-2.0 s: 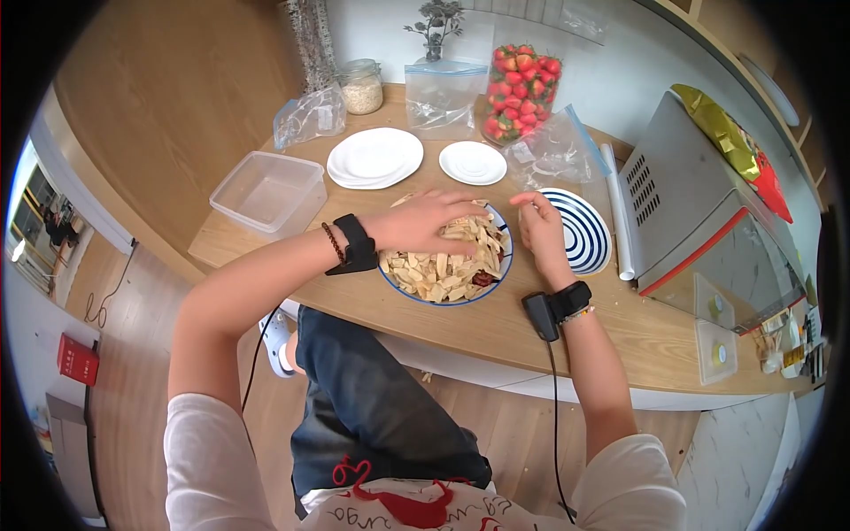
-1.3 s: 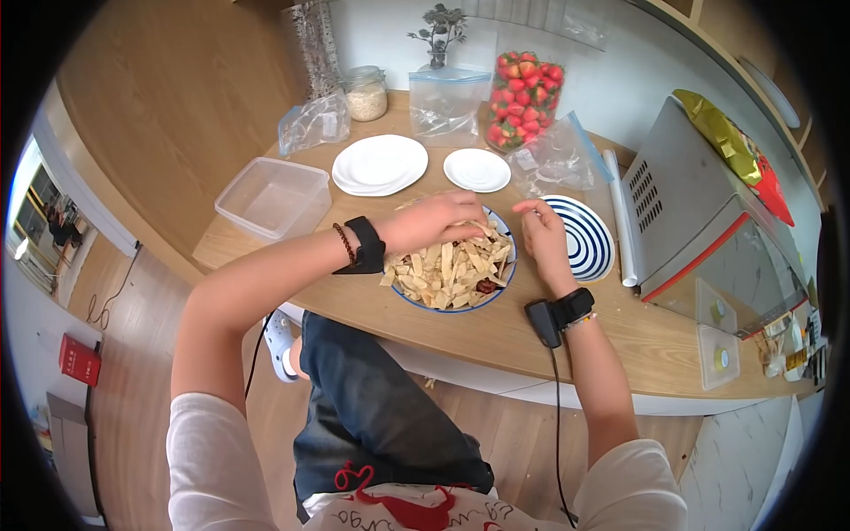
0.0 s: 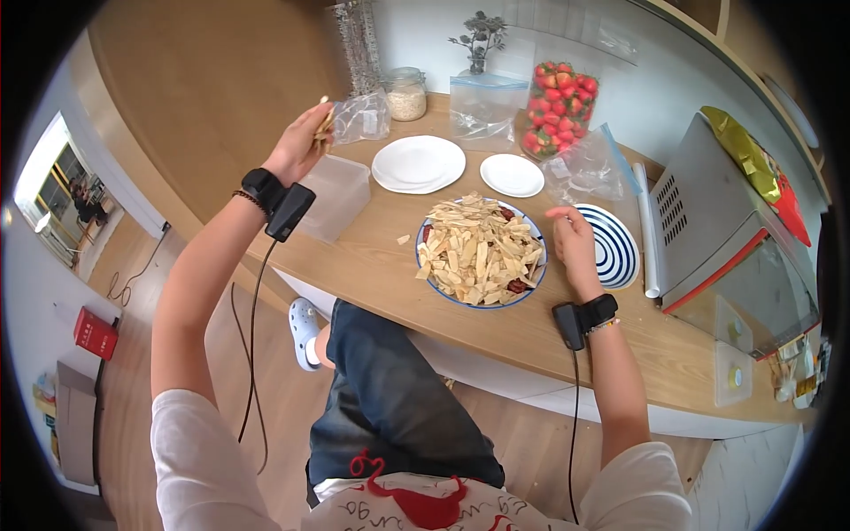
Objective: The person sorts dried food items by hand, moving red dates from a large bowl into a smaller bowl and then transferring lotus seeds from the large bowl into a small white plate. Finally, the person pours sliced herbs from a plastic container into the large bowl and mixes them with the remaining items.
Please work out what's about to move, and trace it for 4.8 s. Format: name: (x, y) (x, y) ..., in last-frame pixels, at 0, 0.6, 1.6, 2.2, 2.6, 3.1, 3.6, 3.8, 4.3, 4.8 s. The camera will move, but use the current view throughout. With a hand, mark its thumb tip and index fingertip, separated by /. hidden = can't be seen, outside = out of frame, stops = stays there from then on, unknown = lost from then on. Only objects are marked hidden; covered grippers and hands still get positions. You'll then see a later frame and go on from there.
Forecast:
small handful of dried herb slices: (323, 123) (317, 203) stops
short dried herb slice: (404, 239) (404, 239) (406, 240) (335, 176) hidden hidden hidden hidden hidden hidden
left hand: (327, 105)/(335, 108) (287, 144)/(297, 144) (404, 242)/(404, 235) (342, 189)/(332, 172) (395, 195)/(381, 163) (473, 178)/(477, 201) (483, 181)/(492, 196) (481, 160)/(495, 177) (472, 198)/(493, 198) (481, 202)/(499, 211)

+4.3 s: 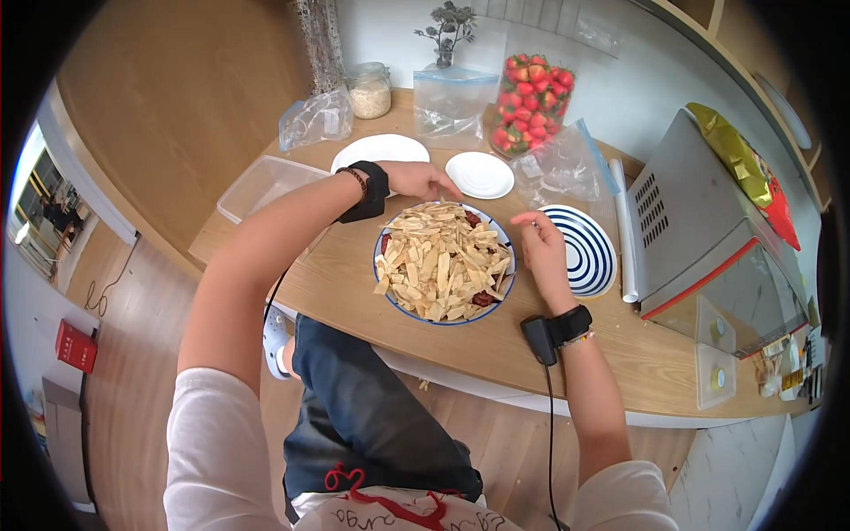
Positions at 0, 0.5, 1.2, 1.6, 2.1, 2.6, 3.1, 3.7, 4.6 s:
large blue-rimmed bowl of herb slices: (444, 263) (444, 263) (451, 267) (457, 271) stops
short dried herb slice: hidden hidden hidden hidden (461, 207) (461, 207) (463, 202) (309, 144) hidden
left hand: (434, 203)/(458, 202) (445, 206)/(464, 215) (398, 223)/(405, 230) (391, 222)/(407, 234) (385, 221)/(386, 213) (388, 223)/(384, 223) (270, 182)/(265, 182) (260, 161)/(270, 161) (273, 191)/(282, 184)
right hand: (523, 227)/(513, 225) (524, 228)/(513, 226) (526, 230)/(521, 226) (521, 224)/(518, 223) (518, 225)/(518, 224) (477, 206)/(472, 201) (466, 211)/(468, 207) (338, 130)/(343, 129) (420, 193)/(428, 190)

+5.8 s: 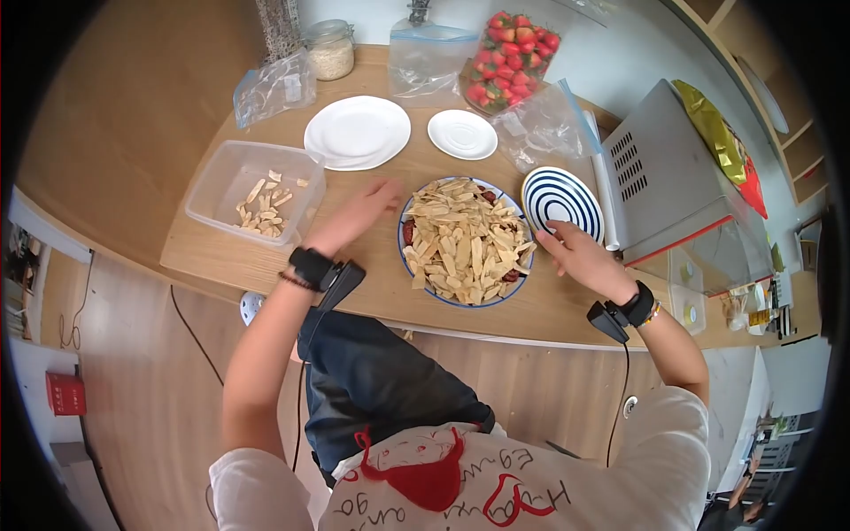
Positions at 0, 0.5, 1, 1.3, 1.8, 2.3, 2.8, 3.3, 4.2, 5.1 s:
large blue-rimmed bowl of herb slices: (466, 242) (465, 241) (434, 230) (420, 213) (449, 129) (449, 211) (450, 219) (441, 222) stops
left hand: (396, 181)/(401, 185) (445, 154)/(461, 180) (368, 175)/(394, 184) (338, 177)/(370, 179) (341, 78)/(377, 93) (368, 162)/(406, 173) (352, 172)/(382, 172) (354, 163)/(380, 152) (332, 169)/(349, 144) unknown
right hand: (542, 236)/(548, 230) (532, 253)/(529, 238) (507, 216)/(484, 214) (487, 173)/(458, 175) (533, 81)/(503, 83) (510, 181)/(488, 183) (508, 207)/(508, 187) (433, 286)/(411, 241) (398, 248)/(378, 204) (400, 216)/(406, 202)

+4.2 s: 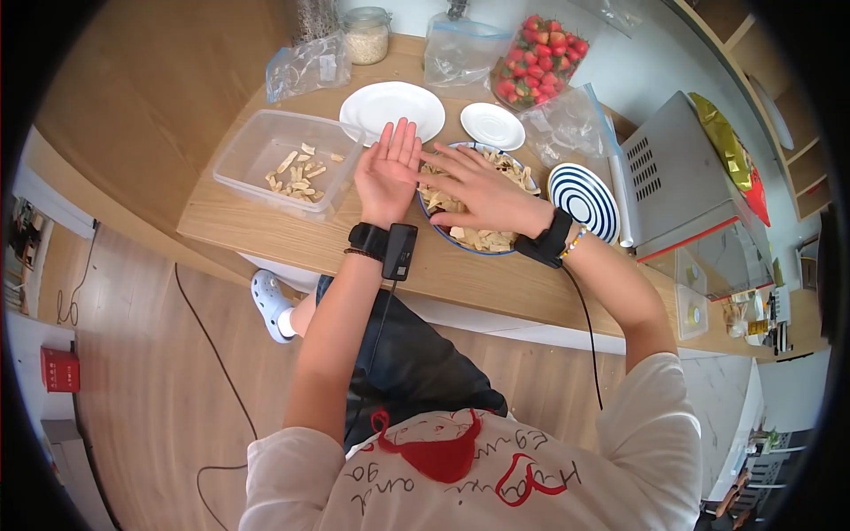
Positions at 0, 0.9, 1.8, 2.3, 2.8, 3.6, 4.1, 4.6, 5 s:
large handful of dried herb slices: hidden (447, 180) (462, 128) (329, 107) (309, 128) (303, 178) stops
right hand: (437, 221)/(421, 178) (441, 191)/(446, 179) (453, 93)/(452, 112) (317, 87)/(319, 101) (306, 106)/(294, 117) (331, 88)/(328, 113) (438, 136)/(441, 136) (440, 165)/(446, 158) (373, 58)/(373, 63)

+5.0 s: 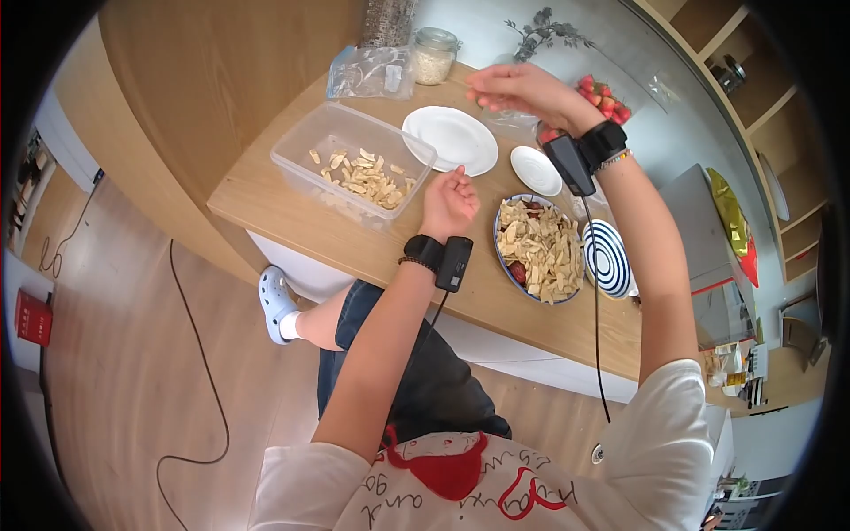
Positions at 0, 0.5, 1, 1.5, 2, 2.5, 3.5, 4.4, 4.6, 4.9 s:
handful of dried herb slices: hidden hidden hidden hidden hidden hidden (549, 200) (565, 165) (496, 116) (388, 130)
left hand: (456, 172)/(462, 170) (455, 171)/(463, 168) (455, 171)/(465, 167) (471, 175)/(492, 173) (451, 168)/(466, 158) (451, 169)/(465, 159) (454, 169)/(466, 162) (455, 170)/(466, 163) (453, 169)/(464, 162) (461, 180)/(470, 176)
right hand: (482, 89)/(473, 92) (581, 235)/(586, 239) (593, 267)/(593, 255) (586, 269)/(578, 273) (582, 231)/(580, 223) (542, 249)/(559, 214) (559, 195)/(553, 199) (583, 149)/(567, 154) (513, 94)/(496, 103) (390, 97)/(378, 105)

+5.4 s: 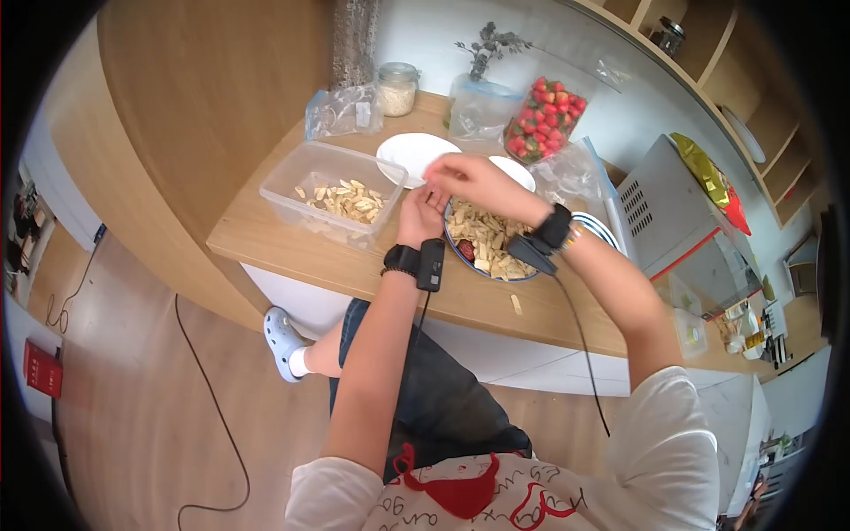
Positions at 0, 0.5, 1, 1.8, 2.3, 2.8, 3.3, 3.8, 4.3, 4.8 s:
long dried herb slice: (515, 304) (517, 303) (538, 235) hidden hidden hidden hidden hidden hidden hidden
pinch of dried herb slices: hidden hidden hidden (532, 220) (522, 145) hidden hidden hidden hidden hidden
pinch of dried herb slices: hidden hidden hidden hidden hidden hidden hidden (487, 257) (501, 220) (362, 159)
right hand: (435, 181)/(431, 179) (543, 308)/(530, 305) (544, 242)/(550, 235) (527, 232)/(530, 218) (520, 141)/(517, 148) (417, 116)/(404, 113) (513, 266)/(492, 254) (505, 272)/(495, 265) (506, 226)/(504, 217) (379, 145)/(374, 130)

